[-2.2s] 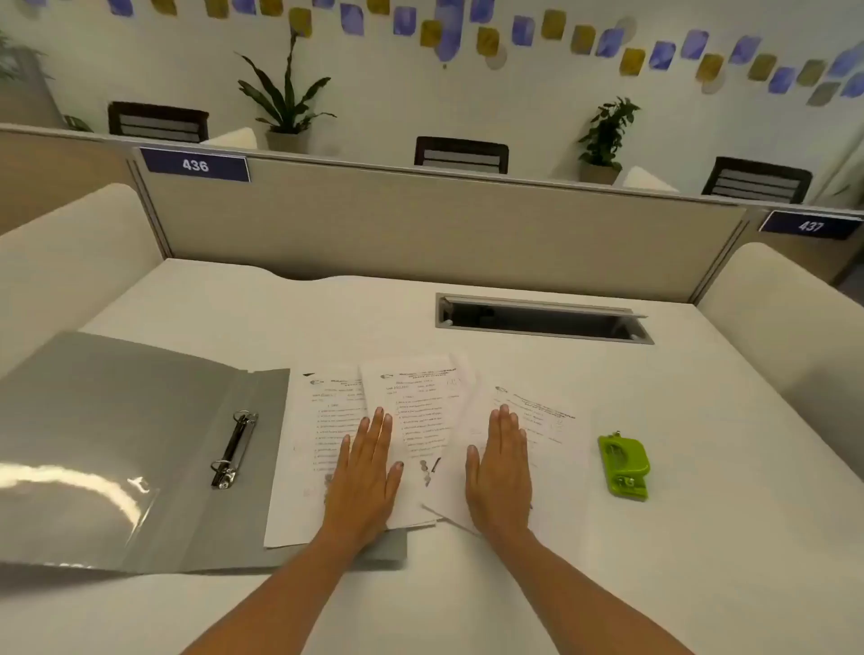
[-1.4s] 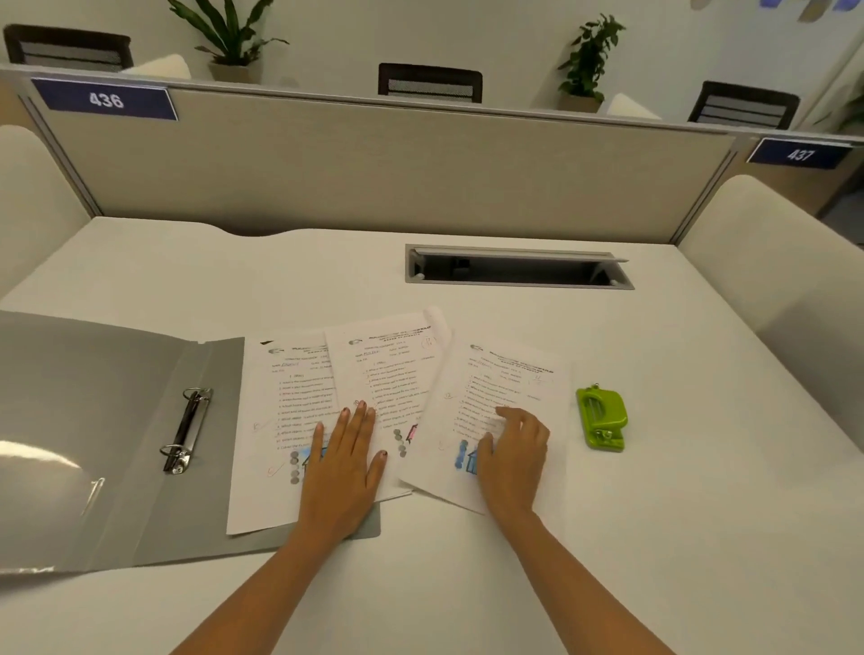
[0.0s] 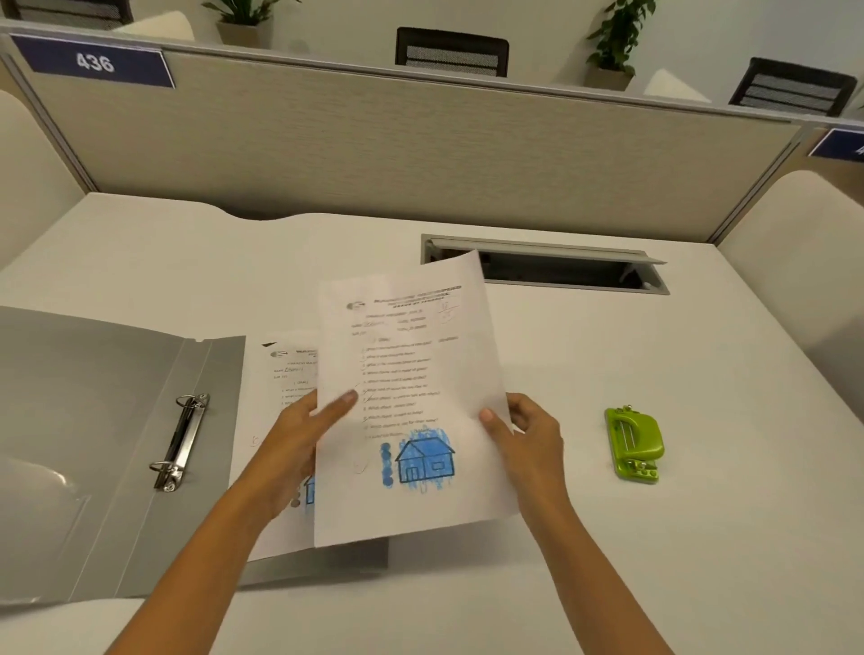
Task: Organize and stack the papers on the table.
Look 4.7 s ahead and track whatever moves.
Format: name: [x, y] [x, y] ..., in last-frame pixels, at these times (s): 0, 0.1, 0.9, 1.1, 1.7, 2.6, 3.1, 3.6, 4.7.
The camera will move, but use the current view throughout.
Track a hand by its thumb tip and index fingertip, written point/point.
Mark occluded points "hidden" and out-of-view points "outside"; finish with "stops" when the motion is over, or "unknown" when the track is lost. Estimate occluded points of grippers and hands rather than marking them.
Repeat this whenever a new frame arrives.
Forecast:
worksheet with blue house drawing: [409, 401] [398, 409] [306, 421] [305, 422] [259, 439] [346, 560] [313, 556] hidden hidden
worksheet with pink house drawing: [416, 409] [419, 410] [444, 413] [480, 369] [367, 400] [352, 417] [319, 432] [366, 403] [527, 368]
worksheet with blue drawing and black corner mark: [277, 398] [277, 398] [277, 398] [277, 398] [277, 398] [352, 383] [388, 375] hidden hidden
left hand: [357, 389]/[356, 384] [354, 416]/[349, 397] [258, 448]/[255, 430] [256, 444]/[253, 422] [298, 440]/[297, 423] [250, 393]/[285, 394] [255, 419]/[254, 431] [310, 417]/[299, 395] [453, 334]/[439, 307]
right hand: [486, 407]/[488, 399] [475, 408]/[475, 401] [513, 422]/[517, 423] [544, 387]/[549, 387] [443, 419]/[455, 409] [415, 411]/[423, 408] [367, 412]/[384, 406] [427, 402]/[436, 391] [614, 381]/[612, 370]

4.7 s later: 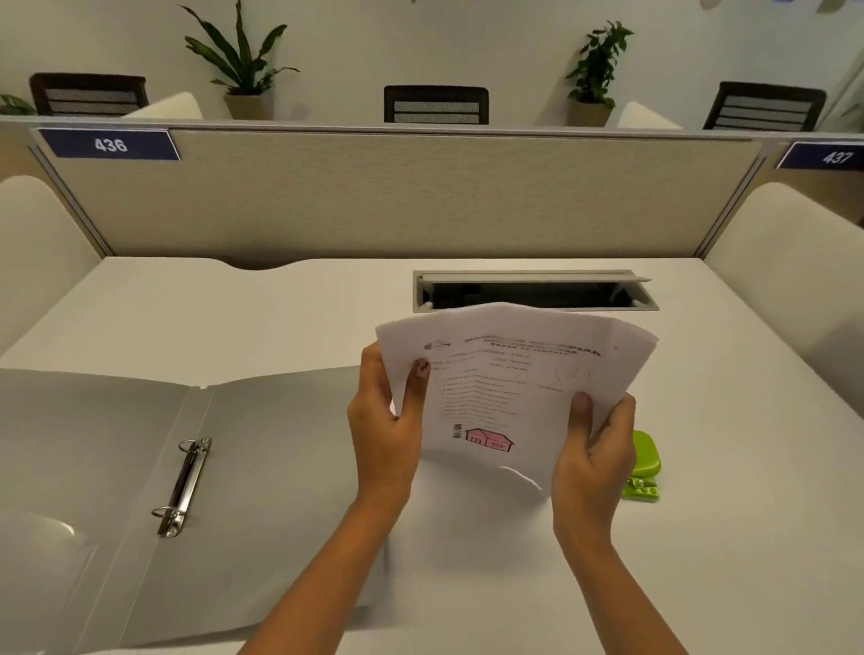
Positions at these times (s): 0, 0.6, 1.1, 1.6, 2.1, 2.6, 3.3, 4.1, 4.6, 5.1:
worksheet with pink house drawing: [502, 392] [502, 387] [501, 385] [442, 363] [470, 377] [486, 377] [490, 383] [498, 387] [470, 386] [472, 358]
left hand: [426, 364]/[409, 340] [420, 392]/[420, 365] [432, 417]/[430, 393] [386, 392]/[393, 379] [291, 351]/[353, 349] [406, 386]/[415, 392] [424, 420]/[416, 404] [423, 432]/[417, 415] [396, 406]/[401, 416] [395, 340]/[412, 324]
right hand: [586, 398]/[586, 388] [580, 423]/[572, 410] [566, 437]/[558, 430] [541, 442]/[554, 434] [549, 438]/[556, 415] [565, 420]/[565, 403] [556, 455]/[563, 435] [564, 463]/[567, 453] [573, 461]/[618, 435] [568, 400]/[635, 358]

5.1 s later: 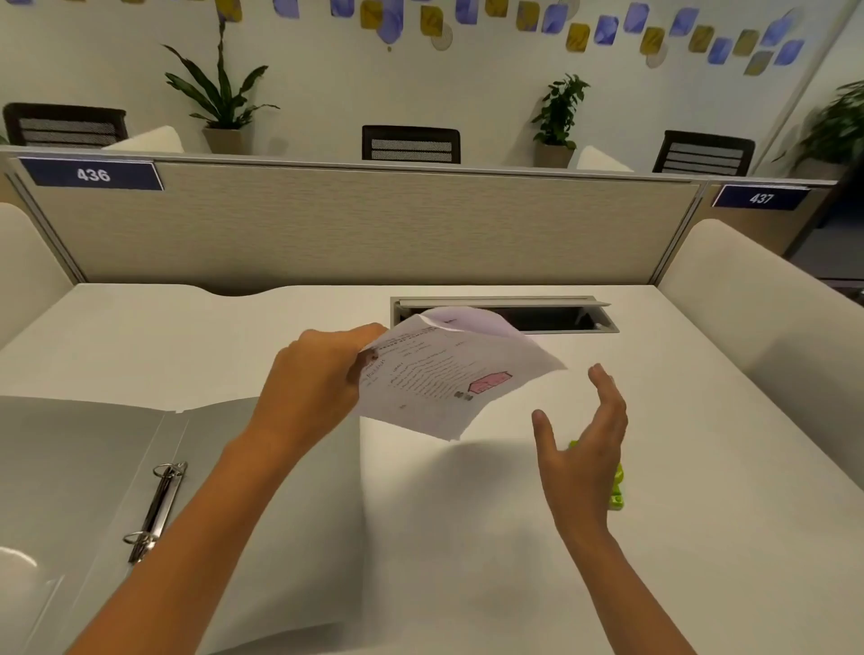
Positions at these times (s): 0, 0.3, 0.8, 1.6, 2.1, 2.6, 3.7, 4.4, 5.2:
worksheet with pink house drawing: [445, 371] [452, 390] [481, 383] [477, 432] [475, 435] [407, 398] [410, 427] [434, 406] [447, 467]
left hand: [375, 355]/[391, 341] [397, 355]/[419, 349] [401, 373]/[374, 331] [411, 424]/[406, 401] [418, 442]/[419, 427] [361, 408]/[362, 403] [401, 370]/[397, 295] [388, 383]/[389, 386] [406, 446]/[404, 450]
right hand: [535, 410]/[591, 370] [496, 400]/[517, 365] [532, 410]/[533, 403] [555, 424]/[534, 414] [532, 448]/[517, 438] [508, 472]/[498, 471] [506, 391]/[496, 378] [493, 427]/[505, 408] [530, 453]/[516, 473]

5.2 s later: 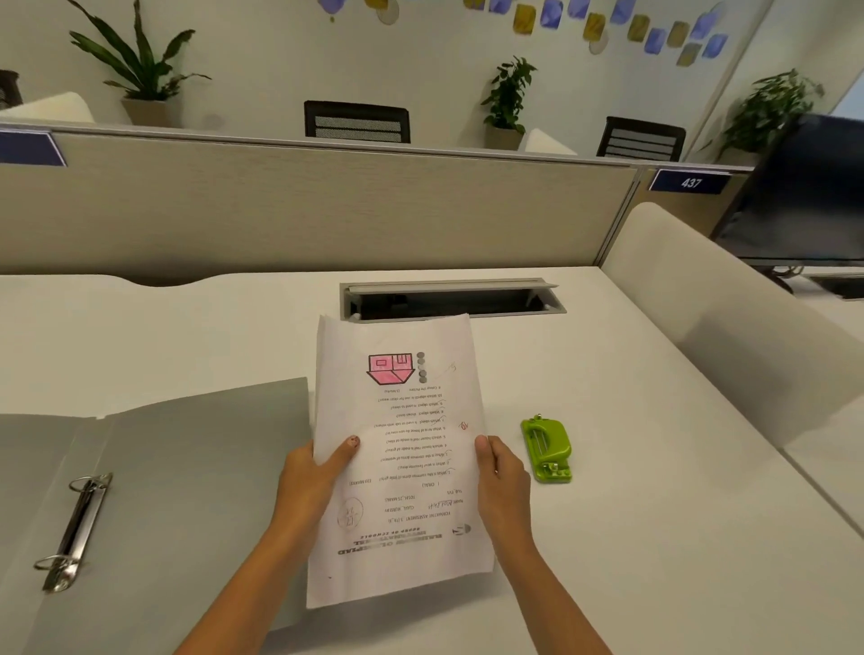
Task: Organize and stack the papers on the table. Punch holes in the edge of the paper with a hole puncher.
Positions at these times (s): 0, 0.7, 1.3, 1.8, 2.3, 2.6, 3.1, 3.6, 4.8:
worksheet with pink house drawing: [401, 456] [443, 455] [453, 457] [465, 467] [468, 468] [464, 466] [459, 468] [463, 472] [471, 474]
green hole puncher: [547, 448] [544, 435] [535, 433] stops
left hand: [357, 438]/[355, 442] [399, 436]/[395, 435] [411, 436]/[406, 440] [422, 451]/[422, 452] [424, 454]/[423, 457] [423, 451]/[419, 452] [420, 453]/[414, 454] [422, 456]/[418, 457] [428, 456]/[425, 456]
right hand: [483, 436]/[469, 457] [552, 439]/[560, 422] [543, 429]/[548, 416] [537, 429]/[541, 417] [537, 429]/[542, 418] [546, 439]/[557, 432] [535, 496]/[534, 486] [544, 487]/[544, 478] [506, 414]/[511, 413]

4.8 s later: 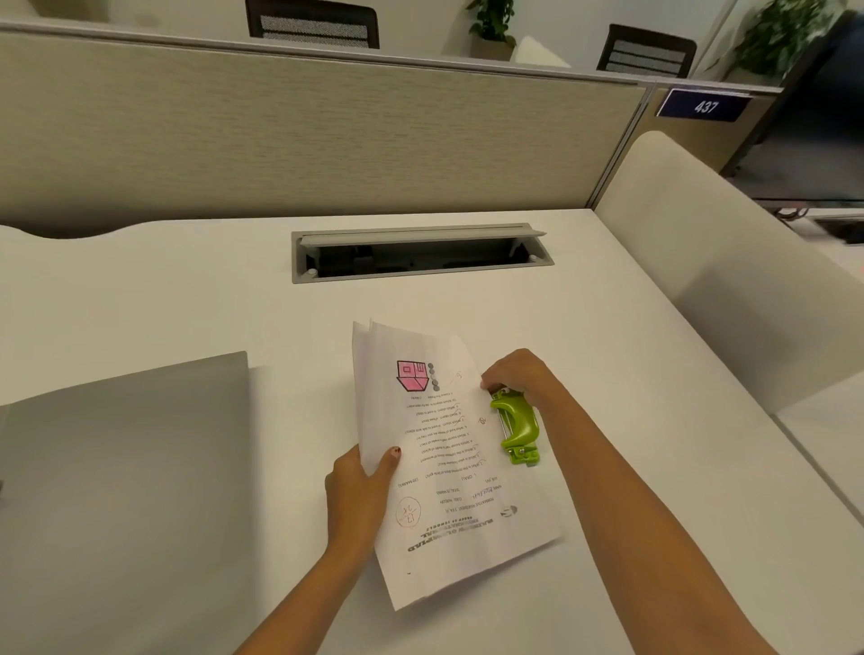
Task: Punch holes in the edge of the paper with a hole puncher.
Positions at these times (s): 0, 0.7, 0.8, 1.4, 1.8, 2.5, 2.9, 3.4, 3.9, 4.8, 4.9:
green hole puncher: [514, 424] [514, 424] [514, 424] [514, 424] [514, 424] [517, 433] [519, 439] stops
right hand: [484, 388]/[490, 386] [482, 395]/[497, 388] [481, 395]/[498, 387] [488, 397]/[490, 393] [503, 390]/[496, 389] [511, 417]/[522, 436] [509, 427]/[529, 441] [511, 434]/[530, 445] [520, 434]/[532, 437] stops

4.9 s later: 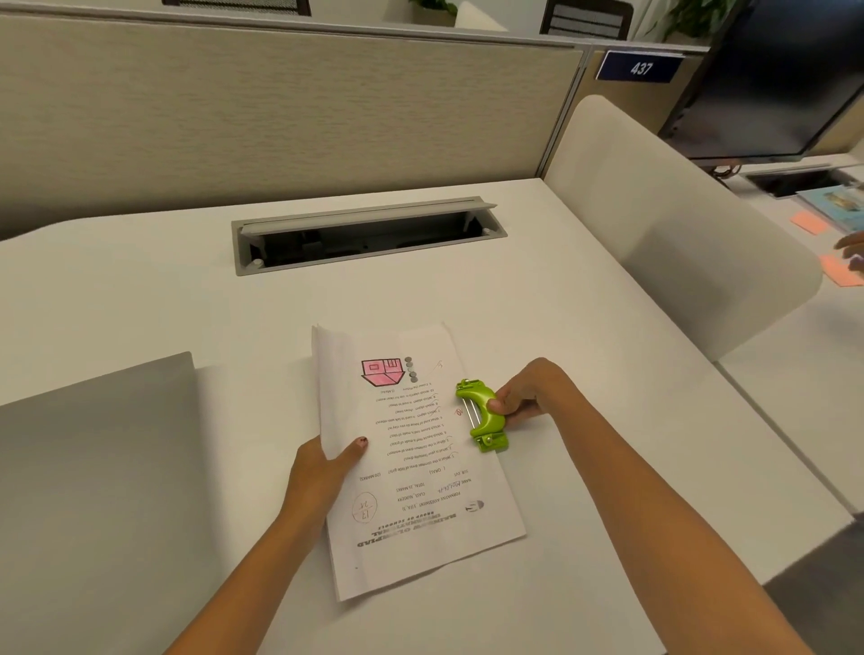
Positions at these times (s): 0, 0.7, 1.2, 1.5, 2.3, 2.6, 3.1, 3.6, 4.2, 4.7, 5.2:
worksheet with pink house drawing: [409, 455] [409, 455] [412, 457] [411, 454] [408, 454] [408, 453] [407, 455] [403, 447] [391, 454] [395, 458] [370, 445]
left hand: [366, 438]/[362, 432] [365, 437]/[362, 433] [366, 437]/[362, 433] [364, 439]/[360, 433] [359, 441]/[353, 432] [354, 437]/[348, 433] [354, 443]/[349, 437] [349, 434]/[343, 431] [341, 442]/[334, 439] [341, 445]/[336, 441] [316, 440]/[311, 433]
right hand: [485, 409]/[494, 406] [479, 402]/[497, 393] [494, 409]/[501, 397] [483, 400]/[491, 389] [468, 398]/[483, 390] [478, 401]/[484, 395] [479, 391]/[491, 392] [485, 398]/[495, 400] [470, 398]/[477, 395] [483, 395]/[485, 395] [484, 406]/[486, 406]

